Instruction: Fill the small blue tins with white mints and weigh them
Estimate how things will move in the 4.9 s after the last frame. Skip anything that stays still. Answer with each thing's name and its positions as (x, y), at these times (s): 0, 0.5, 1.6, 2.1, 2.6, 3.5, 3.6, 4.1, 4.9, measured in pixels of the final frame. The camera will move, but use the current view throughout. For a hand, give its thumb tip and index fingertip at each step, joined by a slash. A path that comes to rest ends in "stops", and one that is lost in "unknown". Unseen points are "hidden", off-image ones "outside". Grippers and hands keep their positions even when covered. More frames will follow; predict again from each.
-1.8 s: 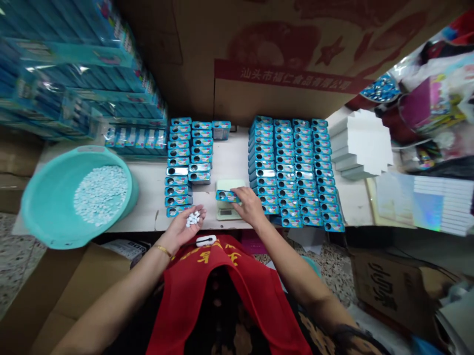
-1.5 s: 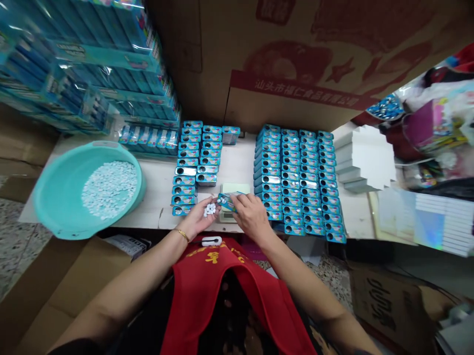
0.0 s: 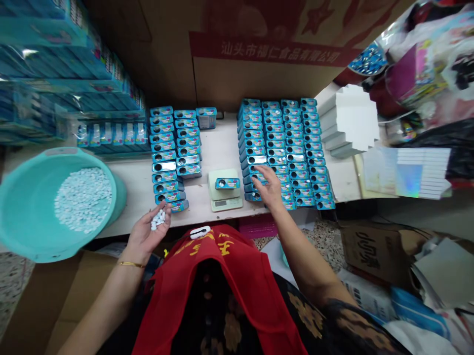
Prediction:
small blue tin: (227, 183) (225, 183) (207, 119) stops
small blue tin: (253, 196) hidden (254, 194) (256, 195) (235, 195) (228, 189) stops
handful of white mints: (158, 220) (156, 218) (156, 217) (165, 223) (164, 226) (167, 226) (168, 226) (181, 217) (192, 232)
left hand: (160, 211)/(163, 202) (159, 209)/(162, 200) (160, 210)/(163, 200) (168, 215)/(172, 207) (166, 218)/(171, 210) (166, 218)/(172, 207) (167, 217)/(173, 206) (182, 208)/(187, 200) (195, 222)/(196, 220)
right hand: (254, 178)/(253, 167) (230, 190)/(226, 175) (261, 202)/(258, 197) (256, 201)/(253, 196) (246, 200)/(239, 197) (257, 188)/(253, 180) (256, 189)/(253, 179) (235, 195)/(235, 181) (199, 227)/(197, 224)

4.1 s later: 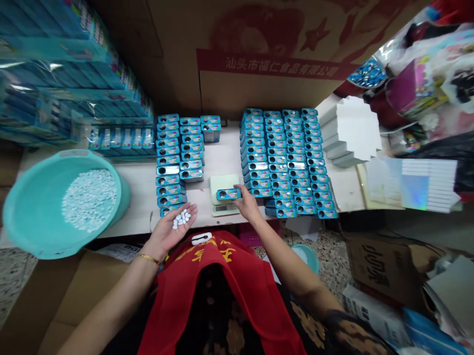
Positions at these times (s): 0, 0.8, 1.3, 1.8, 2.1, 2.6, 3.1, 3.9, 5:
small blue tin: (229, 194) (228, 194) (228, 194) (228, 194) (228, 194) (228, 194) (226, 193) (212, 135) (212, 135)
handful of white mints: (181, 219) (191, 235) (201, 214) (189, 234) (189, 237) (189, 234) (189, 231) (165, 228) (177, 228)
left hand: (182, 210)/(187, 203) (194, 225)/(196, 223) (203, 206)/(210, 202) (194, 221)/(197, 220) (194, 225)/(196, 222) (197, 222)/(198, 222) (192, 219)/(197, 217) (167, 217)/(172, 211) (177, 217)/(183, 209)
right hand: (235, 200)/(236, 186) (199, 230)/(196, 227) (224, 200)/(220, 197) (198, 234)/(196, 231) (196, 237)/(195, 234) (196, 240)/(191, 238) (228, 198)/(225, 187) (244, 165)/(241, 159) (251, 197)/(248, 192)

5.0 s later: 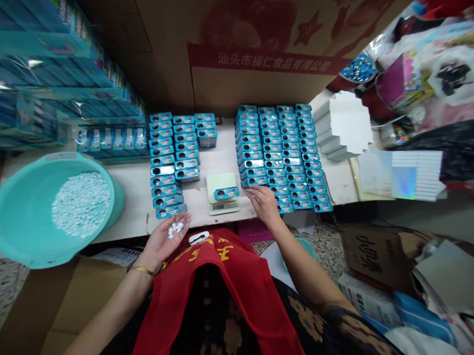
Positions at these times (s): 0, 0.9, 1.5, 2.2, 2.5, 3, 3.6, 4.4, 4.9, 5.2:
small blue tin: (226, 193) (226, 193) (226, 193) (226, 193) (227, 193) (221, 167) (209, 143) stops
small blue tin: (256, 181) (256, 181) (256, 181) (256, 181) (256, 181) (256, 181) (250, 180) (225, 191) stops
handful of white mints: (176, 230) (182, 226) (201, 219) (164, 227) (160, 225) (146, 226) (159, 225) (181, 227) (183, 236) (186, 235)
left hand: (175, 218)/(181, 210) (185, 218)/(189, 208) (202, 206)/(209, 202) (164, 218)/(169, 207) (159, 217)/(163, 205) (145, 218)/(149, 206) (159, 215)/(163, 204) (181, 213)/(189, 207) (186, 218)/(190, 218) (191, 217)/(194, 219)
right hand: (249, 195)/(246, 190) (241, 196)/(240, 185) (212, 212)/(209, 209) (239, 195)/(239, 182) (234, 198)/(231, 182) (226, 172)/(223, 162) (253, 185)/(250, 181) (193, 223)/(189, 219) (189, 233)/(184, 232) (190, 234)/(186, 232)

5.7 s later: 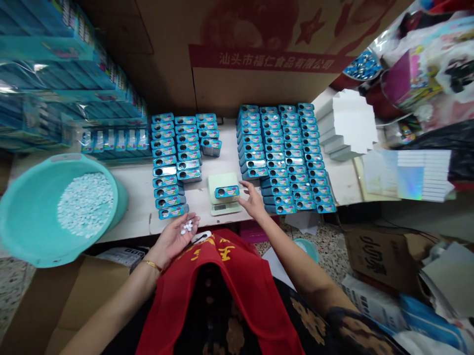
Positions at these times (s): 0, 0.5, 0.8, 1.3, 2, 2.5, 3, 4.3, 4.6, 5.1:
small blue tin: (227, 191) (213, 198) (215, 202) (213, 202) (227, 190) (210, 151) stops
small blue tin: (257, 173) (257, 173) (257, 173) (257, 173) (257, 173) (257, 173) (257, 173) (254, 164) (250, 176) (221, 191)
handful of white mints: (187, 228) (197, 204) (200, 207) (196, 208) (183, 226) (186, 236) (189, 246) (176, 235) (182, 236) (185, 226)
left hand: (188, 216)/(192, 214) (196, 195)/(199, 194) (201, 195)/(202, 195) (199, 196)/(200, 196) (189, 217)/(191, 210) unknown
right hand: (236, 198)/(239, 183) (226, 203)/(219, 191) (227, 207)/(219, 194) (228, 207)/(218, 195) (233, 203)/(232, 189) (194, 240)/(189, 236) (198, 236)/(193, 228) (250, 176)/(249, 171) (255, 179)/(253, 180) (217, 201)/(213, 196)

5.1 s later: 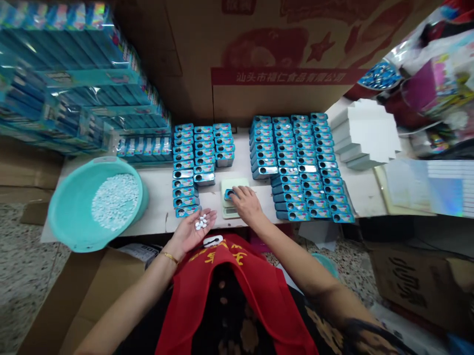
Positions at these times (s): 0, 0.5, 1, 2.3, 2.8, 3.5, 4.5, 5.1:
small blue tin: (234, 193) (237, 194) (237, 194) (224, 205) (225, 206) (240, 194) (240, 194) (224, 165)
handful of white mints: (201, 223) (195, 240) (203, 234) (212, 207) (210, 210) (205, 226) (205, 236) (196, 229)
left hand: (202, 212)/(210, 210) (198, 226)/(202, 225) (206, 222)/(210, 222) (214, 198)/(217, 197) (212, 200)/(214, 200) (209, 223)/(212, 215) (210, 231)/(213, 223) (200, 225)/(200, 218)
right hand: (230, 202)/(227, 198) (201, 235)/(198, 235) (208, 233)/(203, 230) (237, 210)/(229, 197) (238, 212)/(229, 199) (231, 214)/(226, 204) (210, 231)/(204, 225) (232, 169)/(228, 160)

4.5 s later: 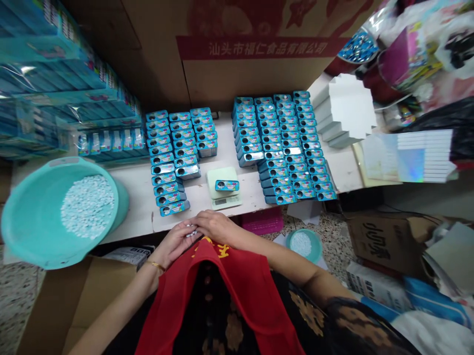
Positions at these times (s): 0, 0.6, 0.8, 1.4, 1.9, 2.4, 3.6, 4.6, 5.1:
small blue tin: (227, 185) (207, 155) stops
small blue tin: (253, 157) (253, 157) (253, 157) (227, 178) (227, 180) (227, 180) (225, 181) (231, 179) (229, 183)
handful of white mints: (193, 233) (182, 227) (181, 226) (189, 223) (190, 228) (191, 234) (189, 210) (178, 209) (164, 228)
left hand: (198, 227)/(200, 219) (187, 222)/(186, 215) (185, 222)/(185, 214) (194, 219)/(195, 210) (199, 226)/(200, 216) (198, 228)/(198, 221) (190, 204)/(193, 201) (178, 201)/(181, 197) (165, 220)/(168, 216)
right hand: (198, 228)/(191, 222) (215, 159)/(210, 150) (227, 159)/(223, 153) (234, 183)/(229, 182) (197, 230)/(190, 227) (192, 230)/(187, 228) (229, 186)/(226, 175) (231, 186)/(235, 175) (197, 203)/(196, 205)

